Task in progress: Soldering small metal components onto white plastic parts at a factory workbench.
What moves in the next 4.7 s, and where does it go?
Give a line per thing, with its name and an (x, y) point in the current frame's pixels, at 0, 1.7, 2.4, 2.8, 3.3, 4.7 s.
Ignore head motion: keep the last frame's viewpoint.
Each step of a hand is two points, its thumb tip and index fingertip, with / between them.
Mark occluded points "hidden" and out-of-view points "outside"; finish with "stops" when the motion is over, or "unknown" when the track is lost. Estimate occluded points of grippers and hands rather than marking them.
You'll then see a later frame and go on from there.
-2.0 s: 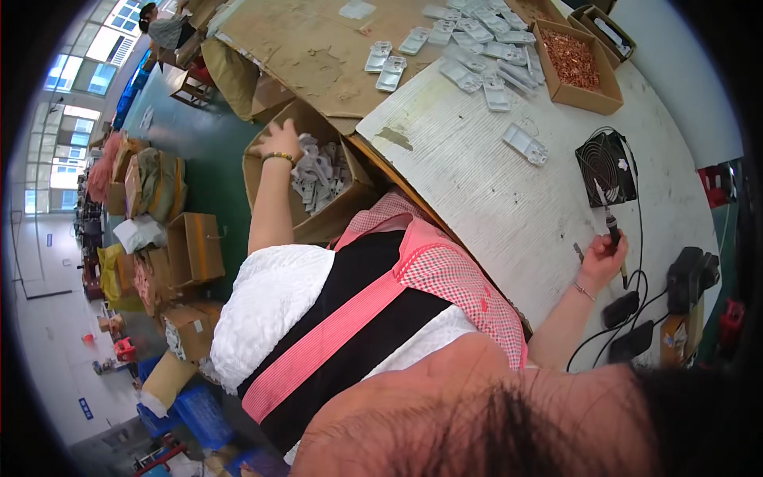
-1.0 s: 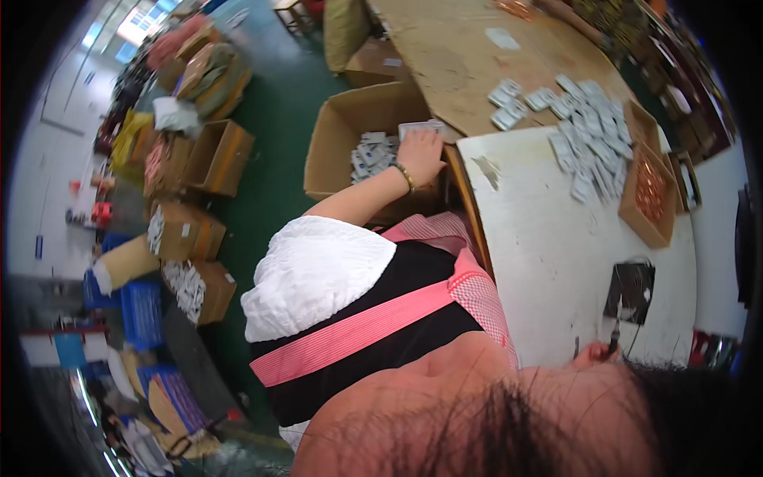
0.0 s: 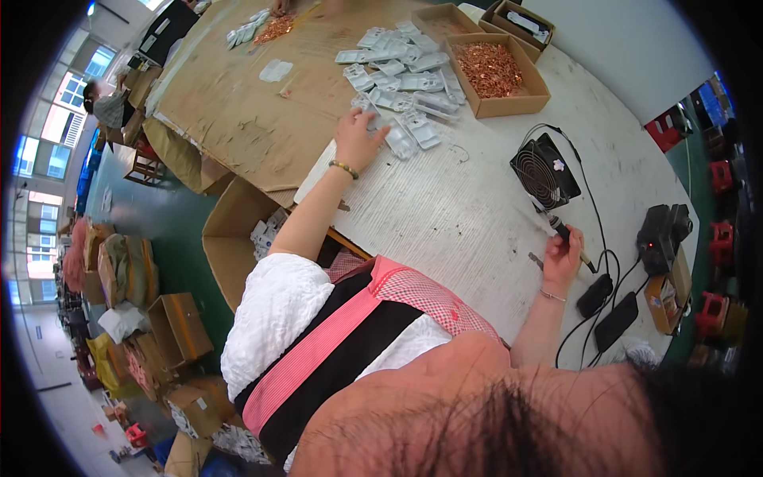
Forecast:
soldering iron: (560, 229) (559, 230) (544, 226) (542, 224) (543, 225) (550, 225)
white plastic part: hidden (488, 155) (501, 191) (501, 193) stops
left hand: (388, 130)/(374, 116) (477, 161)/(484, 151) (486, 201)/(484, 193) (486, 201)/(484, 193) (485, 199)/(484, 193) (441, 164)/(443, 157)
right hand: (574, 234)/(570, 228) (572, 234)/(567, 232) (555, 227)/(549, 227) (555, 226)/(549, 226) (556, 226)/(549, 226) (563, 228)/(555, 227)

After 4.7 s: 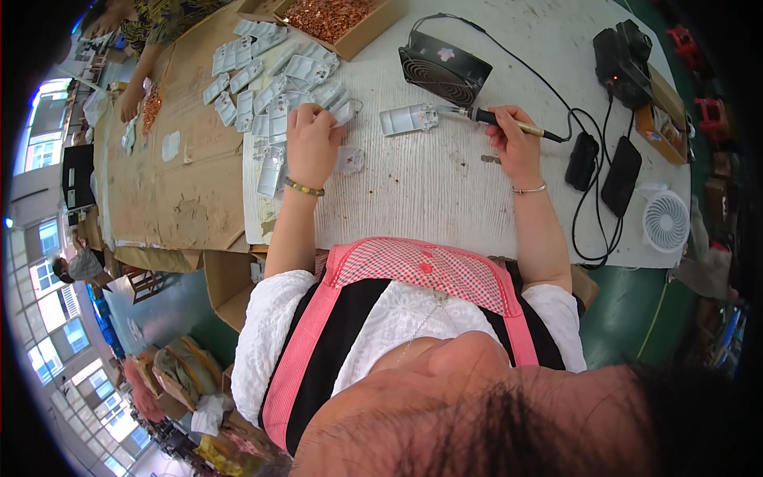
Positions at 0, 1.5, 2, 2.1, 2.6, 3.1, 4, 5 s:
soldering iron: (486, 117) (478, 119) (474, 121) (474, 121) (473, 124) (487, 117) (474, 121) (492, 114)
white plastic part: (408, 119) (411, 119) (411, 118) (411, 118) (411, 118) (413, 201) stops
white plastic part: (339, 113) (335, 112) (335, 112) (335, 112) (335, 112) (335, 112) (407, 123) (378, 124)
left hand: (337, 130)/(334, 123) (384, 118)/(386, 109) (384, 117)/(386, 108) (385, 117)/(386, 108) (385, 118)/(386, 108) (404, 170)/(402, 163) (394, 140)/(395, 136) (372, 124)/(385, 116)
right hand: (502, 112)/(493, 115) (492, 115)/(485, 118) (488, 116)/(482, 118) (488, 116)/(481, 117) (486, 118)/(479, 120) (503, 113)/(493, 112) (488, 116)/(483, 119) (509, 110)/(499, 111)

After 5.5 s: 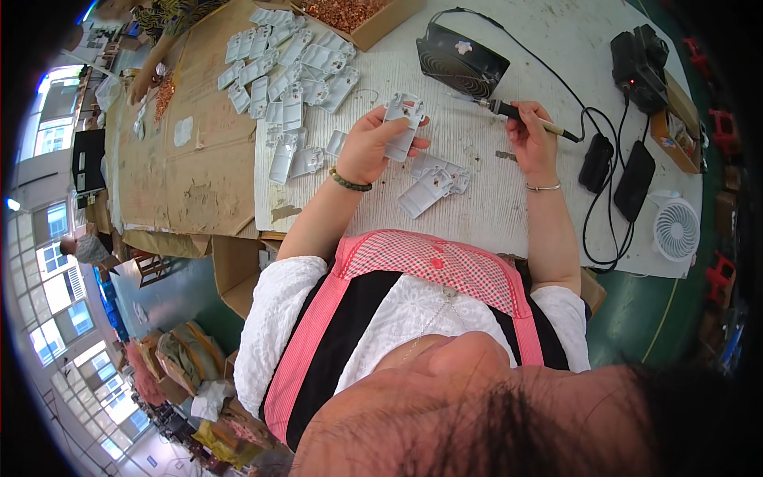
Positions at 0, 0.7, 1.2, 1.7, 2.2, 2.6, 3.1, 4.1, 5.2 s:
white plastic part: (403, 126) (405, 131) (405, 132) (402, 139) (408, 142) (410, 145) (412, 146) (418, 147) (410, 157)
left hand: (403, 122)/(412, 109) (407, 125)/(416, 115) (408, 131)/(418, 121) (416, 133)/(423, 122) (424, 137)/(429, 120) (426, 139)/(433, 122) (427, 139)/(434, 128) (430, 145)/(438, 130) (426, 151)/(433, 138)

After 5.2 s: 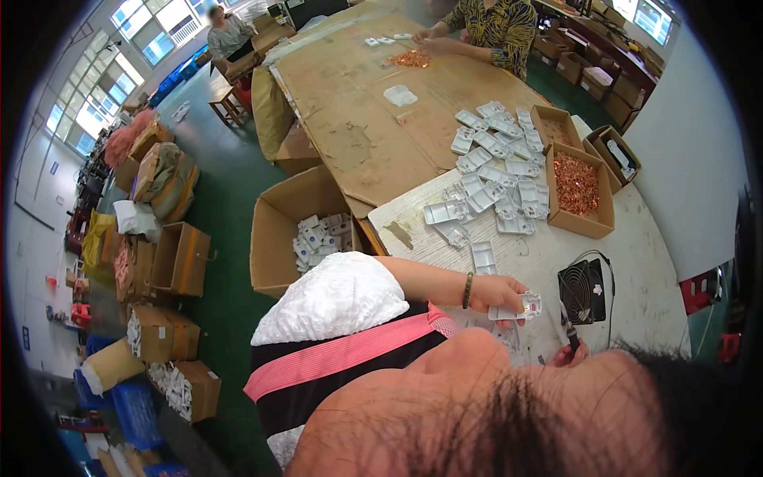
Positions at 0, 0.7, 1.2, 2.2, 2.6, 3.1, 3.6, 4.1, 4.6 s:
soldering iron: (572, 337) (572, 336) (572, 337) (571, 341) (564, 340) (552, 339) (553, 338) (550, 339) (565, 342)
left hand: (522, 314)/(531, 312) (519, 315)/(529, 313) (519, 318)/(528, 317) (511, 308)/(528, 299) (526, 290)/(530, 287) (524, 291)/(526, 288) (523, 292)/(527, 289) (524, 291)/(527, 288) (517, 301)/(523, 300)
right hand: (581, 347)/(577, 344) (580, 347)/(578, 344) (582, 347)/(578, 343) (580, 350)/(577, 346) (575, 345)/(571, 341) (564, 342)/(558, 341) (564, 341)/(559, 340) (562, 341)/(556, 340) (577, 345)/(573, 344)

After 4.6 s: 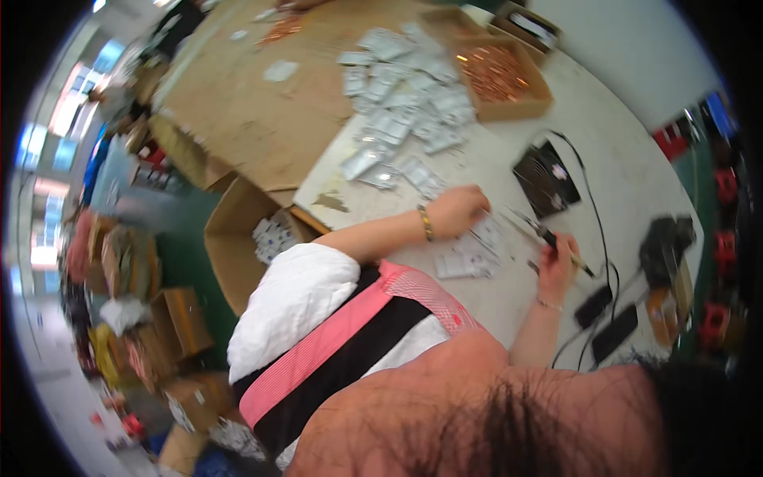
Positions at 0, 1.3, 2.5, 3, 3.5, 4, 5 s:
soldering iron: (550, 238) (534, 237) (532, 238) (554, 234) stops
white plastic part: (486, 229) (482, 244) stops
white plastic part: (421, 176) (490, 212) (489, 214) (477, 217) stops
left hand: (479, 216)/(485, 212) (483, 200)/(484, 198) (484, 200)/(485, 198) (378, 233)/(390, 216) (266, 428)/(309, 454) (234, 429)/(254, 473) outside
right hand: (564, 237)/(560, 238) (549, 237)/(543, 237) (546, 240)/(541, 241) (566, 232)/(562, 231) stops

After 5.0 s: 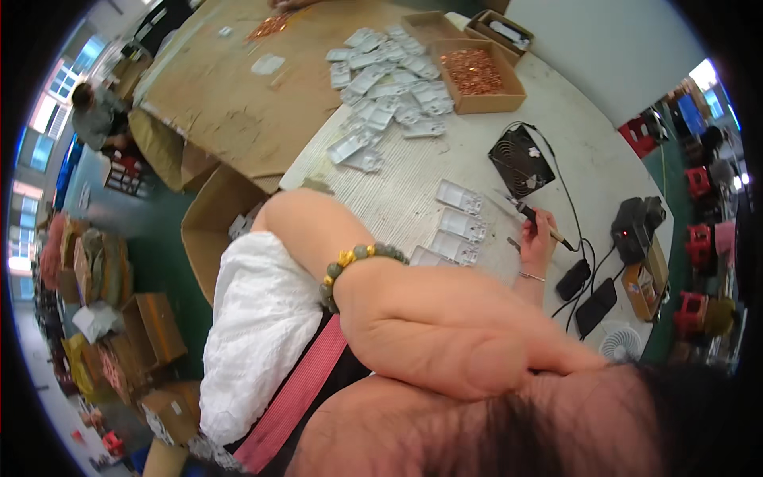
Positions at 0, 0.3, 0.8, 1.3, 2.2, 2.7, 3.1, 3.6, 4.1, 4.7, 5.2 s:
left hand: (509, 353)/(605, 357) (410, 345)/(563, 362) unknown

